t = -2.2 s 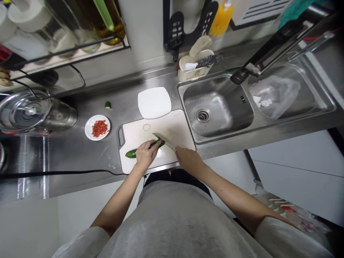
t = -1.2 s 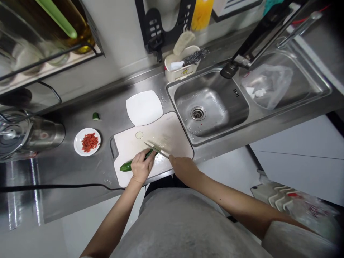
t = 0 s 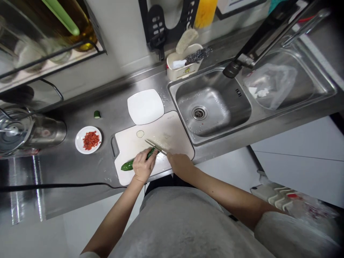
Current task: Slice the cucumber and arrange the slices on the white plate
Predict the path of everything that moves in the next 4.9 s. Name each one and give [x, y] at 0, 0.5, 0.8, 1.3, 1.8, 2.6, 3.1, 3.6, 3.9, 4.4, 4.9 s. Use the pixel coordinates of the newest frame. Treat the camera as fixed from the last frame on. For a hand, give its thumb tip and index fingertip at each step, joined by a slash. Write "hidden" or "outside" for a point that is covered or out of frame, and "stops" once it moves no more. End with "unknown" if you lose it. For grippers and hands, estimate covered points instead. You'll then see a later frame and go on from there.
kitchen knife with black handle: [163, 151] [165, 150] [165, 150] [165, 150] [172, 149] [174, 155] [174, 158] [179, 153] [181, 151] [179, 147] [172, 151]
thin cucumber slice: hidden hidden hidden hidden [162, 143] [161, 150] [159, 156] [143, 137] [143, 134] stops
left hand: [154, 157]/[157, 150] [154, 157]/[158, 150] [154, 157]/[158, 151] [154, 157]/[158, 151] [153, 158]/[154, 151] [153, 151]/[151, 144] [159, 154]/[158, 153] [140, 137]/[142, 135] [141, 132]/[141, 131] [138, 139]/[139, 137] [152, 155]/[155, 150]
right hand: [173, 159]/[170, 159] [175, 158]/[171, 158] [175, 159]/[171, 158] [174, 158]/[171, 156] [178, 157]/[177, 149] [183, 162]/[177, 151] [182, 162]/[177, 153] [190, 159]/[184, 151] [191, 158]/[187, 150] [185, 154]/[184, 149] [179, 159]/[177, 154]

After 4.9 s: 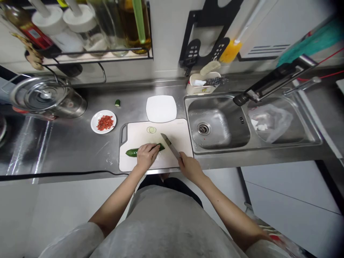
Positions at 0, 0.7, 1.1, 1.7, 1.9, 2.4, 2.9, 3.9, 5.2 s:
left hand: [157, 150]/[160, 147] [157, 151]/[161, 147] [158, 151]/[161, 147] [158, 152]/[162, 147] [158, 152]/[162, 147] [158, 153]/[162, 148] [158, 153]/[162, 148] [159, 153]/[162, 148] [163, 143]/[164, 139]
right hand: [180, 159]/[179, 155] [179, 161]/[177, 160] [179, 161]/[178, 160] [179, 163]/[177, 162] [179, 163]/[176, 162] [178, 162]/[174, 161] [178, 161]/[173, 160] [177, 160]/[173, 158] [181, 159]/[180, 149]

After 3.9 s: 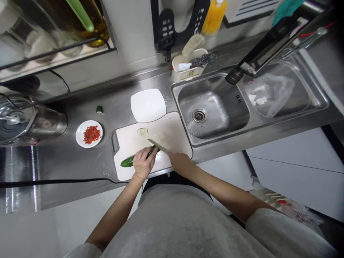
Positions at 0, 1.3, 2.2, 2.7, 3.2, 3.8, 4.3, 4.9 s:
kitchen knife with black handle: [165, 150] [175, 151] [183, 146] [184, 143] [178, 147] [168, 154] stops
thin cucumber slice: hidden [159, 147] [147, 132] stops
left hand: [154, 155]/[157, 149] [155, 146]/[155, 141] [145, 130]/[146, 130] [141, 133]/[142, 133] [154, 155]/[156, 150] stops
right hand: [174, 159]/[170, 157] [179, 158]/[175, 147] [189, 154]/[189, 145] [190, 152]/[189, 147] [182, 152]/[181, 152] [174, 160]/[174, 159] [173, 162]/[174, 162] [175, 166]/[173, 164]

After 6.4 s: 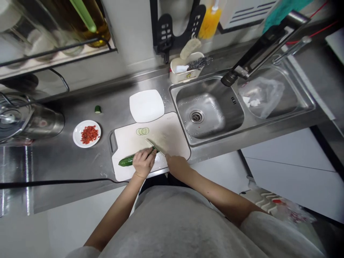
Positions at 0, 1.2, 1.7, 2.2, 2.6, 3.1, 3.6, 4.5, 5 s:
kitchen knife with black handle: [162, 152] [170, 145] [170, 146] [173, 157] [178, 155] [179, 155] [183, 146] [176, 148] [174, 149]
thin cucumber slice: hidden [164, 139] [160, 139] [160, 153] [154, 137] [150, 130] stops
left hand: [155, 154]/[157, 150] [154, 153]/[155, 149] [150, 152]/[148, 146] [157, 149]/[159, 148] [150, 136]/[153, 135] [146, 128]/[146, 128] [138, 140]/[140, 137] [151, 153]/[152, 148] [151, 152]/[154, 147]
right hand: [172, 161]/[169, 160] [175, 156]/[174, 148] [175, 157]/[173, 146] [178, 166]/[173, 155] [183, 163]/[179, 153] [185, 162]/[182, 152] [187, 155]/[187, 151] [181, 154]/[181, 155] [178, 156]/[179, 155]

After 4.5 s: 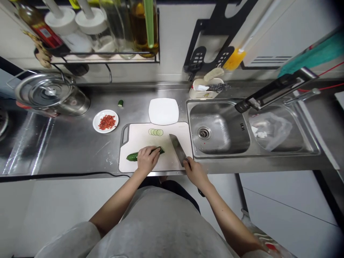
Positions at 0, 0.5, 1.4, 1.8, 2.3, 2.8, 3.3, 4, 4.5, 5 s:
kitchen knife with black handle: [182, 156] [179, 156] [172, 155] [171, 155] [169, 155] [168, 154] [167, 153] [168, 152] [168, 152] [184, 153]
right hand: [185, 161]/[185, 163] [182, 162]/[183, 162] [176, 165]/[176, 164] [178, 166]/[176, 166] [177, 165]/[174, 165] [176, 163]/[173, 163] [175, 162]/[172, 162] [174, 160]/[171, 161] [173, 159]/[171, 159] [188, 158]/[188, 149]

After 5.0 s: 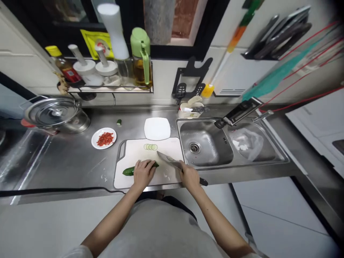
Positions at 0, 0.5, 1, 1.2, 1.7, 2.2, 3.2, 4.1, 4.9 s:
kitchen knife with black handle: [176, 165] [176, 163] [180, 167] [184, 169] [185, 169] [178, 164] [169, 170] [165, 170] [165, 170]
thin cucumber slice: [169, 158] [167, 157] [164, 154] [157, 148] stops
left hand: [154, 166]/[155, 161] [156, 157]/[155, 150] [161, 153]/[161, 154] [155, 149]/[155, 149] [153, 146]/[154, 145] [152, 168]/[152, 163] [154, 167]/[156, 164] stops
right hand: [180, 169]/[180, 161] [180, 170]/[179, 159] [184, 173]/[184, 162] [189, 175]/[188, 165] [190, 176]/[189, 167] [183, 169]/[182, 166] [173, 175]/[173, 174] [170, 177]/[170, 178] [171, 179]/[170, 179]

